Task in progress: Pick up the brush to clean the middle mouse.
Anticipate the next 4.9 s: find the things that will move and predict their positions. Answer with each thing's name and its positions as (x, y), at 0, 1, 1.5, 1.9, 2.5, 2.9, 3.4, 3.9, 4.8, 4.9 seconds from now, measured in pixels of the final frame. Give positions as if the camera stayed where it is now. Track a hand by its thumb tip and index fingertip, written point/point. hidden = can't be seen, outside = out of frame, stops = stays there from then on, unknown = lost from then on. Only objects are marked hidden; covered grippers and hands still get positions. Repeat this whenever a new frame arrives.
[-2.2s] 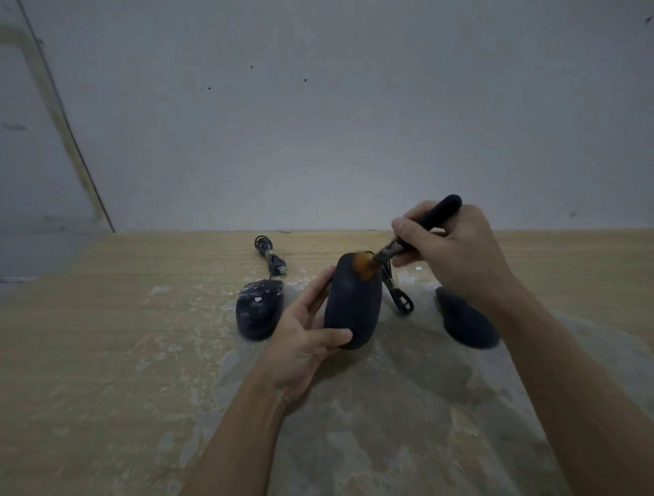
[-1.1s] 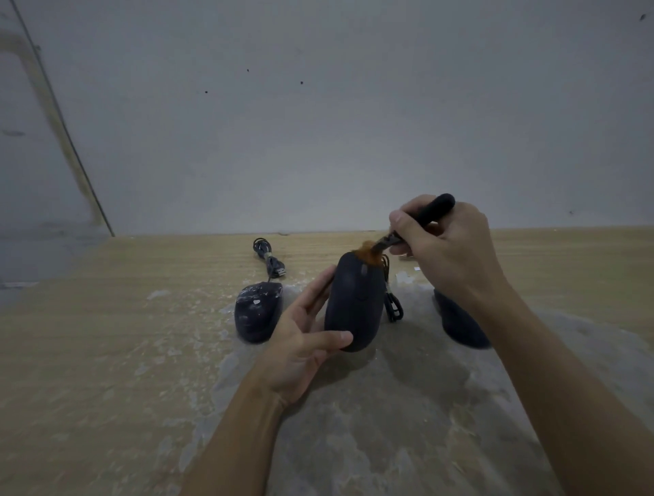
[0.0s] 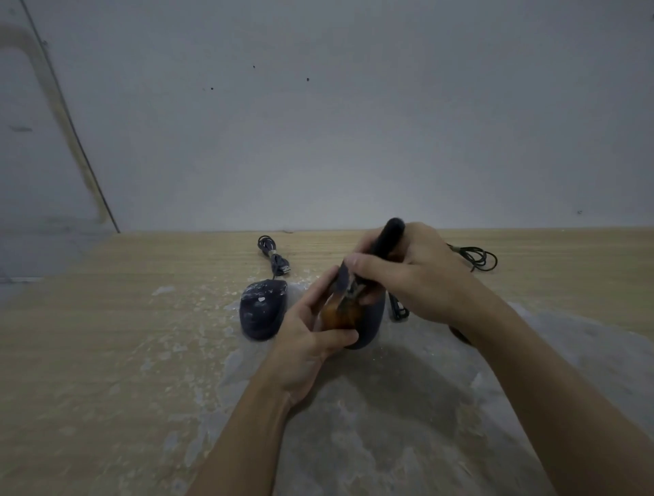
black-handled brush with orange bristles: (365, 271) (392, 258) (394, 277) (401, 233) (376, 255) (377, 248) (388, 264) (387, 258) (414, 224) (403, 231)
plain black wired mouse: (357, 302) (354, 297) (353, 279) (346, 299) (311, 278) (324, 279) (332, 289) (338, 288) (347, 292) (349, 293)
left hand: (360, 344)/(348, 266) (357, 340)/(347, 263) (361, 303)/(342, 248) (335, 288)/(340, 270) (301, 268)/(306, 256) (314, 267)/(317, 254) (326, 277)/(325, 262) (329, 279)/(327, 261) (334, 280)/(332, 252) (336, 282)/(333, 252)
right hand: (347, 247)/(350, 263) (376, 230)/(379, 250) (372, 254)/(369, 265) (385, 222)/(386, 230) (354, 231)/(360, 245) (359, 238)/(362, 246) (364, 248)/(370, 257) (371, 253)/(374, 259) (401, 215)/(400, 221) (395, 217)/(394, 223)

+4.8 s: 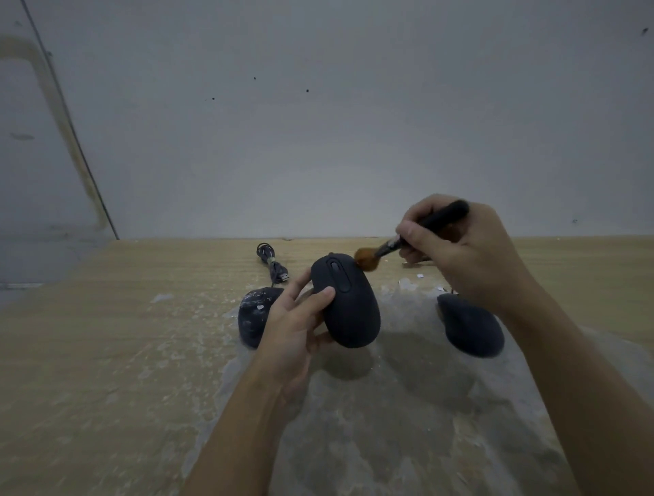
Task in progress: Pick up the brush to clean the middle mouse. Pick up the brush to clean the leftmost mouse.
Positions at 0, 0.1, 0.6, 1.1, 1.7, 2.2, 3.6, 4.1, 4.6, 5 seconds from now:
black-handled brush with orange bristles: (412, 234) (401, 242) (412, 249) (421, 269) (422, 269) (423, 268) (333, 252) (337, 251) (321, 262) (314, 258)
plain black wired mouse: (345, 301) (348, 302) (359, 329) (365, 336) (347, 334) (373, 327) (362, 325) stops
black wired mouse with white logo: (261, 317) (261, 317) (261, 317) (261, 317) (261, 317) (261, 317) (259, 309) (266, 297) (272, 301) (274, 303)
left hand: (333, 289)/(331, 261) (334, 291)/(332, 261) (350, 306)/(345, 276) (364, 309)/(346, 278) (372, 360)/(345, 296) (394, 339)/(363, 281) (277, 318)/(229, 279) (282, 312)/(241, 270) (291, 317)/(249, 265) (293, 322)/(255, 265)
right hand: (399, 225)/(397, 232) (393, 227)/(392, 234) (400, 236)/(401, 242) (404, 257)/(408, 264) (405, 256)/(410, 263) (407, 257)/(413, 265) (322, 243)/(323, 246) (328, 249)/(326, 246) (312, 254)/(311, 256) (299, 253)/(300, 256)

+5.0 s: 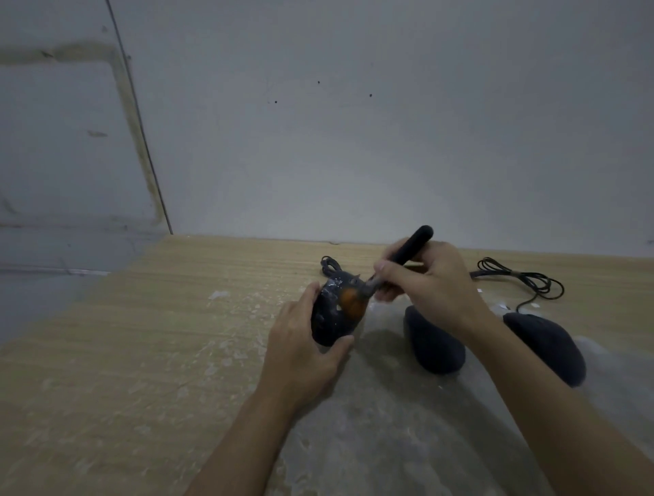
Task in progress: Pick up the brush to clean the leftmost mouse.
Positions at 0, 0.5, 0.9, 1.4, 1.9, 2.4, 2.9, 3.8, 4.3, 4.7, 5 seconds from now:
black-handled brush with orange bristles: (388, 268) (374, 266) (387, 262) (388, 260) (396, 262) (372, 272) (387, 311) (385, 252) (360, 271) (367, 271) (387, 256)
black wired mouse with white logo: (338, 310) (344, 311) (344, 311) (351, 313) (336, 303) (335, 306) (339, 292) (335, 315) (343, 321) (342, 317) (347, 320)
left hand: (359, 331)/(321, 270) (359, 335)/(330, 272) (363, 337)/(329, 271) (368, 340)/(337, 274) (355, 329)/(312, 271) (358, 332)/(313, 274) (355, 315)/(309, 267) (335, 317)/(330, 297) (348, 329)/(335, 299) stops
right hand: (373, 262)/(374, 265) (365, 257)/(365, 262) (384, 255)/(380, 258) (380, 253)/(378, 254) (388, 256)/(385, 259) (361, 264)/(358, 269) (367, 270)/(355, 280) (388, 216)/(372, 240) (345, 248)/(344, 266) (364, 246)/(359, 264) (375, 235)/(372, 252)

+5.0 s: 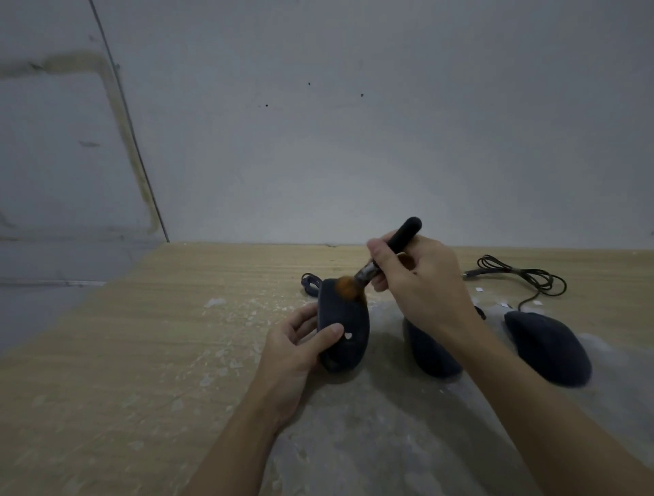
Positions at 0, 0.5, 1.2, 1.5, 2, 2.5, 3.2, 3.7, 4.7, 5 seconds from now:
black-handled brush with orange bristles: (380, 259) (370, 260) (383, 263) (367, 280) (333, 327) (339, 342) (347, 297) (391, 257) (377, 269) (366, 299)
black wired mouse with white logo: (343, 325) (342, 326) (341, 326) (326, 329) (315, 326) (318, 321) (309, 314) (300, 314) (307, 318) (308, 322)
left hand: (346, 332)/(333, 301) (340, 334)/(336, 301) (342, 330)/(335, 301) (304, 300)/(328, 299) (296, 304)/(316, 299) (295, 303)/(316, 299) (282, 297)/(302, 290) (282, 302)/(304, 296) (290, 300)/(315, 296) (293, 297)/(322, 294)
right hand: (367, 237)/(365, 255) (358, 244)/(354, 257) (373, 243)/(368, 261) (354, 262)/(352, 279) (315, 311)/(316, 323) (322, 325)/(326, 334) (337, 285)/(331, 295) (388, 237)/(377, 254) (368, 252)/(362, 268) (356, 279)/(355, 296)

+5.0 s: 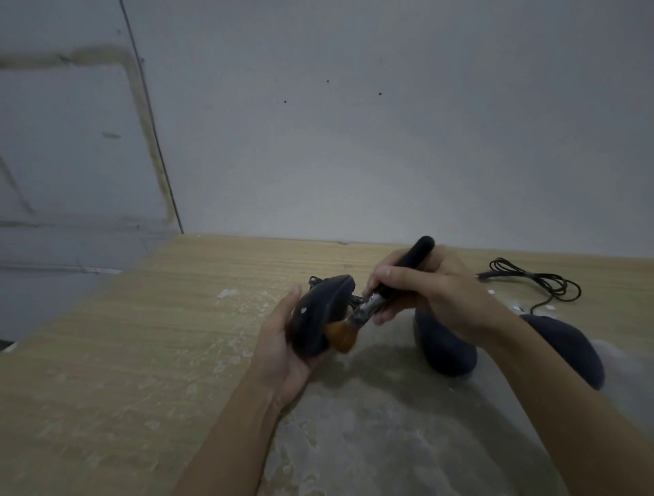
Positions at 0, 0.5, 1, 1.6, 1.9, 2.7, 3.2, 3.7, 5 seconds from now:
black-handled brush with orange bristles: (381, 294) (385, 266) (368, 286) (365, 291) (366, 285) (395, 256) (388, 258) (353, 289) (395, 272)
black wired mouse with white logo: (321, 315) (333, 314) (334, 317) (333, 316) (338, 317) (329, 307) (320, 301) (309, 300) (314, 297)
left hand: (307, 289)/(335, 289) (357, 334)/(325, 272) (363, 329)/(332, 270) (356, 333)/(329, 273) (361, 331)/(335, 274) (352, 325)/(318, 269) (335, 308)/(312, 276) (281, 288)/(308, 277) (286, 289)/(311, 275)
right hand: (371, 273)/(369, 290) (383, 254)/(369, 267) (364, 270)/(362, 283) (352, 276)/(354, 288) (347, 273)/(348, 285) (382, 249)/(378, 255) (378, 255)/(371, 255) (345, 282)/(336, 285) (386, 250)/(385, 275)

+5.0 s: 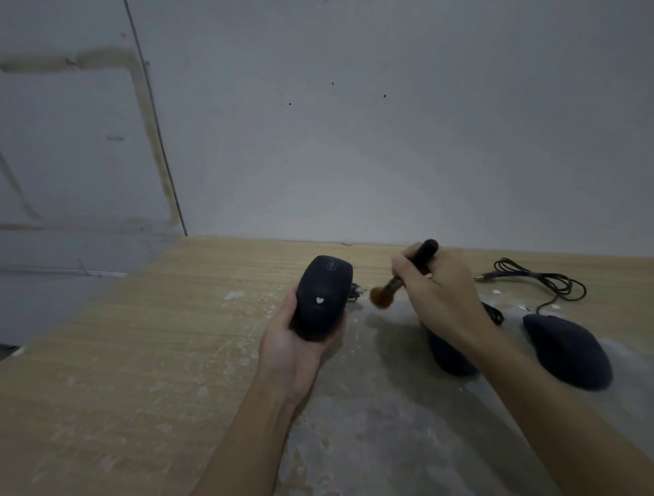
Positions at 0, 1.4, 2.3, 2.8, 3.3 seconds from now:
black-handled brush with orange bristles: (405, 273) (394, 273) (616, 312) (641, 316) (615, 298)
plain black wired mouse: (453, 345) (453, 345) (455, 343) (433, 334) (433, 334)
black wired mouse with white logo: (322, 298) (355, 320) (339, 321) stops
left hand: (295, 290)/(320, 277) (369, 328)/(343, 296) (489, 370)/(459, 319) (604, 351)/(590, 310) (620, 315)/(619, 293)
right hand: (396, 251)/(394, 276) (387, 228)/(379, 255) (625, 323)/(605, 313) (641, 308)/(640, 324) (612, 295)/(627, 305)

